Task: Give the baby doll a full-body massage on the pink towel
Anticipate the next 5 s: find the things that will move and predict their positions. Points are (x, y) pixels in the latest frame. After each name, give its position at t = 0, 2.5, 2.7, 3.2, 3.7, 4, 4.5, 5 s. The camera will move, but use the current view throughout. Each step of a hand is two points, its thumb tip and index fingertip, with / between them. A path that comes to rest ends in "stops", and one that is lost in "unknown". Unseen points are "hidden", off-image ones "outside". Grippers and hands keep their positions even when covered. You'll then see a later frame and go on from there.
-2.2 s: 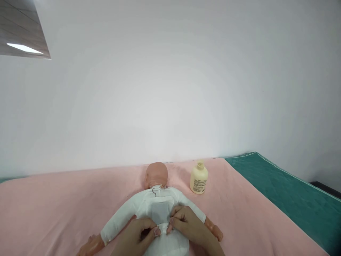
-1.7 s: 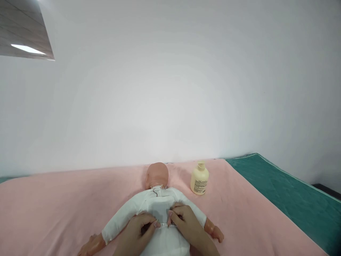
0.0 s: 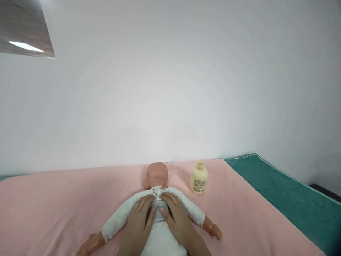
left hand: (153, 208)/(155, 197) (146, 245)/(157, 244) (149, 239)/(159, 239) (154, 226)/(160, 228) (151, 218)/(158, 221) (152, 205)/(156, 200) stops
right hand: (161, 207)/(158, 197) (167, 223)/(162, 238) (167, 219)/(161, 236) (169, 211)/(165, 228) (170, 204)/(168, 221) (169, 196)/(163, 200) (163, 201)/(160, 205) (160, 203)/(157, 202)

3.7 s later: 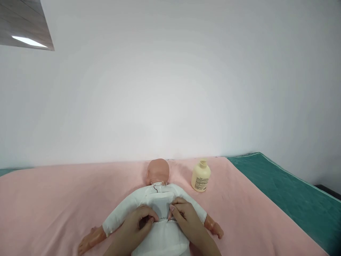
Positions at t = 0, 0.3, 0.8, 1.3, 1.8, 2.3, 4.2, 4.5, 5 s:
left hand: (152, 215)/(158, 218) (152, 202)/(157, 196) (153, 203)/(158, 198) (153, 203)/(157, 196) (154, 204)/(157, 195) (153, 204)/(156, 195) (153, 225)/(156, 230) (154, 224)/(157, 229) (157, 218)/(159, 224)
right hand: (171, 201)/(168, 218) (170, 193)/(163, 197) (164, 197)/(161, 202) (161, 200)/(158, 199) (163, 200)/(158, 197) (163, 200)/(158, 191) (171, 221)/(165, 234) (170, 215)/(165, 228) (169, 210)/(166, 222)

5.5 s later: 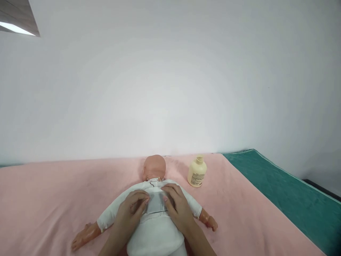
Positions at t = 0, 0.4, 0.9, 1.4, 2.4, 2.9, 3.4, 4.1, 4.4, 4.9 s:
left hand: (147, 199)/(149, 199) (150, 199)/(153, 195) (150, 198)/(152, 193) (150, 199)/(152, 191) unknown
right hand: (165, 195)/(160, 190) (161, 196)/(157, 199) (159, 197)/(155, 193) (159, 198)/(155, 189) unknown

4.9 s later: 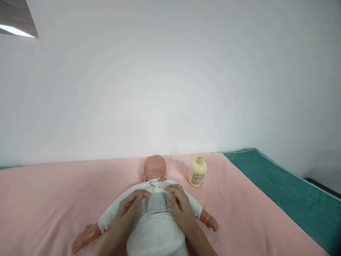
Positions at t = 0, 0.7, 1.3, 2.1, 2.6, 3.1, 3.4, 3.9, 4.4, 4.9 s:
left hand: (143, 194)/(148, 196) (150, 198)/(153, 191) (150, 199)/(152, 188) (146, 197)/(150, 186) outside/(158, 243) (146, 241)/(156, 226) (144, 248)/(155, 227) (148, 235)/(157, 219) (149, 215)/(153, 218) (148, 202)/(151, 195)
right hand: (169, 193)/(164, 191) (163, 195)/(158, 192) (161, 197)/(157, 188) (172, 195)/(167, 187) (166, 237)/(173, 254) unknown

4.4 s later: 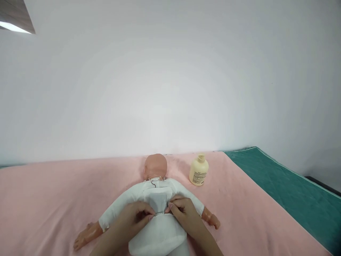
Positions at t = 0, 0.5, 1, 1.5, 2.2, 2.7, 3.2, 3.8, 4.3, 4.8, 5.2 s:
left hand: (151, 214)/(154, 217) (150, 201)/(152, 193) (151, 201)/(153, 191) (152, 202)/(152, 190) (149, 201)/(150, 185) unknown
right hand: (169, 202)/(164, 213) (168, 201)/(164, 194) (162, 200)/(159, 192) (160, 201)/(157, 191) (164, 202)/(162, 187) (159, 236)/(168, 255) (165, 220)/(160, 236) (168, 207)/(164, 223) (169, 200)/(165, 214) (170, 198)/(165, 208) (164, 186)/(161, 196)

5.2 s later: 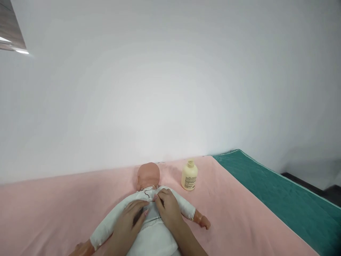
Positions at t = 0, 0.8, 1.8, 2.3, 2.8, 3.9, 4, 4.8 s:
left hand: (147, 209)/(150, 204) (145, 209)/(147, 199) (142, 206)/(143, 193) unknown
right hand: (157, 194)/(154, 204) (153, 199)/(149, 201) (160, 198)/(155, 192) unknown

